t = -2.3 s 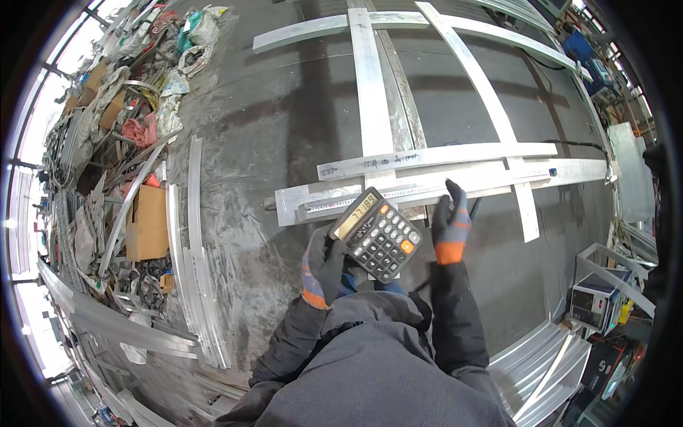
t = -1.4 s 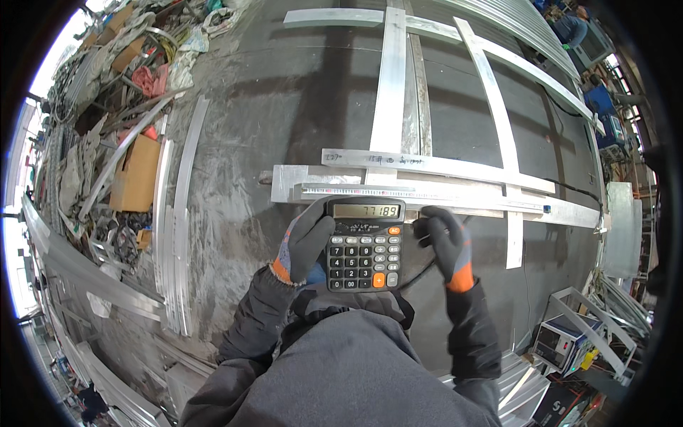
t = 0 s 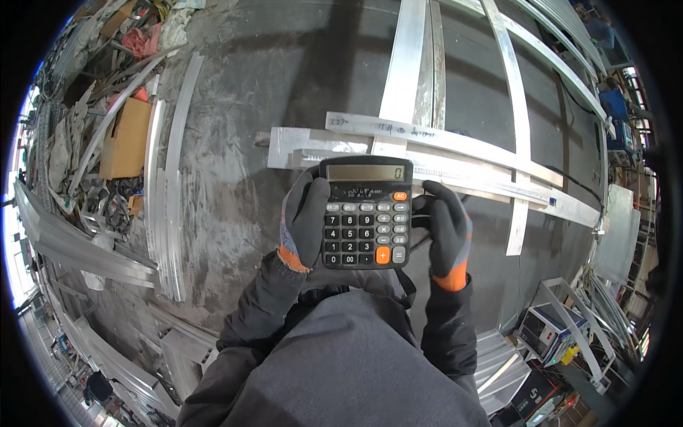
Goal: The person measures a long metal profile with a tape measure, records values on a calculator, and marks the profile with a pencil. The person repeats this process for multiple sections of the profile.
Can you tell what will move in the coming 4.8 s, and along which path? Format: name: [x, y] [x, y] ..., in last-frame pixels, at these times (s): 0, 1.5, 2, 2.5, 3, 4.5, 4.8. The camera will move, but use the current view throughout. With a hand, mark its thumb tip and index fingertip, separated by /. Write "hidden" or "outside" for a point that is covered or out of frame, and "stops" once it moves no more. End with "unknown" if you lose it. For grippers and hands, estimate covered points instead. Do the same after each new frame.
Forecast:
black desktop calculator: [366, 215] [381, 222] [376, 220] [377, 221] [379, 221] [383, 223] [376, 220]
pencil with red eraser end: hidden [389, 246] [419, 263] [422, 260] [454, 268] [404, 247] [421, 272]
left hand: [324, 181]/[337, 173] [354, 196]/[359, 184] [346, 187]/[354, 183] [345, 189]/[355, 182] [346, 187]/[358, 179] [356, 196]/[361, 184] [342, 188]/[352, 181]
right hand: [437, 206]/[425, 187] [372, 270]/[368, 258] [393, 278]/[389, 274] [400, 277]/[393, 271] [434, 266]/[437, 255] [381, 269]/[377, 258] [395, 282]/[390, 281]

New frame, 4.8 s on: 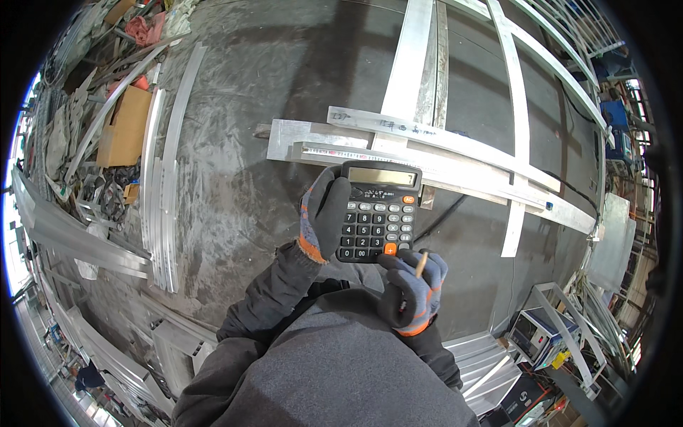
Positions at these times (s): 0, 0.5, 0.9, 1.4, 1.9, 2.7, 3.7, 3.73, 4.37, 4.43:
black desktop calculator: [377, 213] [381, 214] [379, 212] [383, 216] [387, 219] [348, 227] [346, 215] [348, 215] stops
pencil with red eraser end: [420, 267] [428, 251] [470, 252] [430, 247] [434, 241] hidden [387, 214] [387, 213] stops
left hand: [344, 180]/[354, 174] [351, 183]/[359, 176] [348, 179]/[358, 176] [353, 182]/[365, 181] [354, 191]/[361, 188] [324, 209]/[327, 206] [326, 196]/[332, 196] [327, 197]/[333, 196] [335, 197]/[340, 192] [334, 197]/[340, 193]
right hand: [394, 277]/[390, 275] [402, 265]/[397, 259] [446, 256]/[446, 242] [410, 251]/[414, 236] [423, 250]/[419, 240] [390, 230]/[383, 229] [388, 208]/[378, 212] stops

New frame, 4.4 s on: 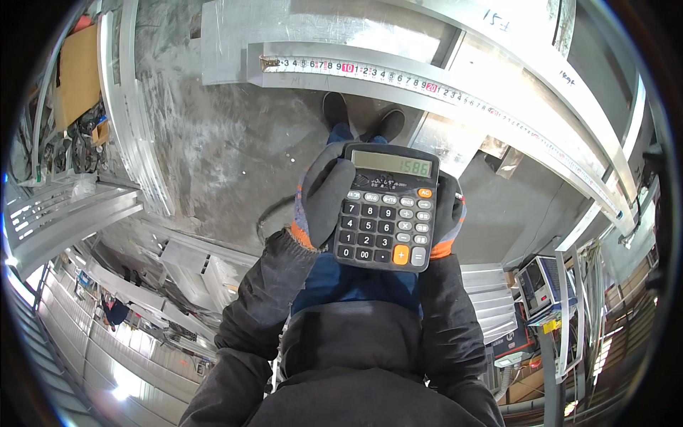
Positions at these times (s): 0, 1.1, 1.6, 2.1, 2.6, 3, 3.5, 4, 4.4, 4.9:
black desktop calculator: [385, 207] [368, 184] [366, 181] [364, 179] [364, 180] [365, 180] [377, 186] [394, 187] [390, 184] [388, 182]
pencil with red eraser end: [456, 194] [481, 175] [430, 130] [428, 130] [428, 136] [427, 128] [472, 167] [463, 190] [468, 194] [438, 235]
left hand: [350, 166]/[363, 149] [338, 140]/[336, 79] [338, 136]/[337, 76] [337, 136]/[338, 76] [338, 136]/[337, 75] [337, 136]/[337, 75] [346, 143]/[354, 101] [365, 144]/[367, 90] [358, 139]/[362, 91] [354, 138]/[355, 89]
right hand: [441, 183]/[426, 179] [482, 166]/[473, 155] [422, 122]/[422, 106] [420, 126]/[422, 108] [421, 124]/[420, 108] [424, 124]/[422, 110] [468, 160]/[468, 146] [455, 168]/[453, 153] [458, 172]/[455, 159] [422, 224]/[418, 215]

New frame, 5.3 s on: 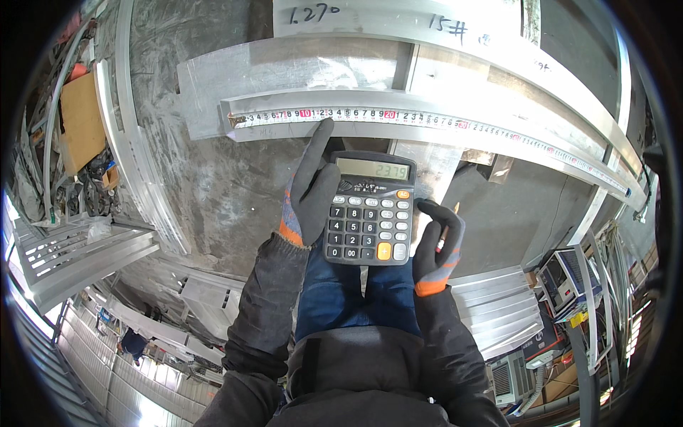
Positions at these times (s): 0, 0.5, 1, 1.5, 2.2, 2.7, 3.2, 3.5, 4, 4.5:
black desktop calculator: [369, 209] [369, 208] [368, 208] [399, 212] [396, 211] [396, 212] [395, 211] [396, 211] [398, 206] [397, 202]
pencil with red eraser end: [447, 228] [436, 231] [438, 225] [489, 208] [445, 156] [444, 157] [445, 156] [448, 165] [465, 251] [457, 246]
left hand: [330, 174]/[325, 125] [331, 172]/[324, 123] [330, 172]/[325, 123] [371, 174]/[373, 122] [367, 172]/[371, 120] [369, 171]/[374, 123] [369, 170]/[374, 120] [368, 168]/[373, 118] [365, 164]/[363, 117] [362, 164]/[358, 117]
right hand: [435, 225]/[434, 210] [425, 222]/[427, 207] [428, 219]/[430, 203] [483, 196]/[477, 178] [437, 152]/[439, 136] [434, 153]/[437, 136] [433, 154]/[436, 136] [441, 154]/[437, 142] [453, 228]/[443, 214] [443, 227]/[438, 213]

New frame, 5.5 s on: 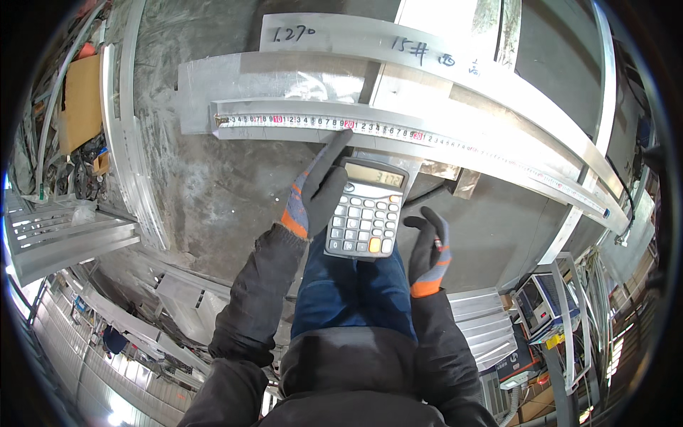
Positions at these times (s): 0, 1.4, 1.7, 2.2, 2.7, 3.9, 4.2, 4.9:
black desktop calculator: [366, 208] [398, 211] [397, 211] [398, 211] [400, 209] [399, 199] [405, 208] [409, 210]
pencil with red eraser end: [439, 243] [444, 177] [445, 180] [450, 189] [454, 258] [459, 256] [507, 294] [532, 387]
left hand: [341, 172]/[347, 134] [377, 178]/[386, 138] [378, 177]/[386, 136] [379, 175]/[388, 134] [372, 175]/[375, 134] [371, 167]/[367, 128] [378, 175]/[382, 152] [384, 178]/[389, 162]
right hand: [427, 225]/[422, 211] [432, 174]/[439, 157] [424, 181]/[435, 158] [440, 181]/[438, 168] [443, 239]/[438, 229] [461, 248]/[448, 251] [501, 288]/[493, 286] [525, 387]/[533, 383]

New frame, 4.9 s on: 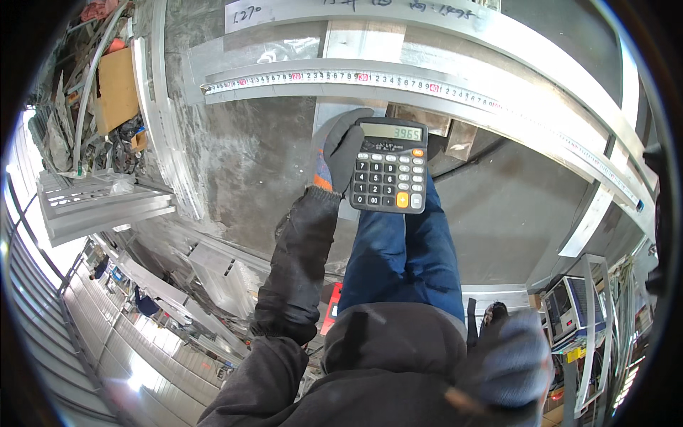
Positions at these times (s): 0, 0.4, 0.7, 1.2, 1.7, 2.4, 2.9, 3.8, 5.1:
black desktop calculator: [390, 165] [411, 176] [411, 174] [412, 170] [411, 168] [413, 168] [415, 167] [420, 173] [419, 178]
pencil with red eraser end: [470, 406] [523, 238] [522, 216] [541, 144] [537, 144] [538, 145] [538, 145] [541, 146] [457, 125]
left hand: [359, 131]/[366, 116] [387, 132]/[398, 101] [388, 128]/[392, 93] [385, 127]/[384, 90] [383, 127]/[383, 89] [385, 128]/[384, 91] [385, 126]/[385, 89] [394, 133]/[391, 92] [398, 142]/[405, 97]
right hand: [456, 401]/[476, 399] [537, 234]/[515, 215] [533, 209]/[515, 196] [545, 137]/[531, 126] [543, 139]/[528, 128] [545, 139]/[530, 127] [546, 138]/[531, 129] [548, 140]/[532, 130] [445, 122]/[449, 108]

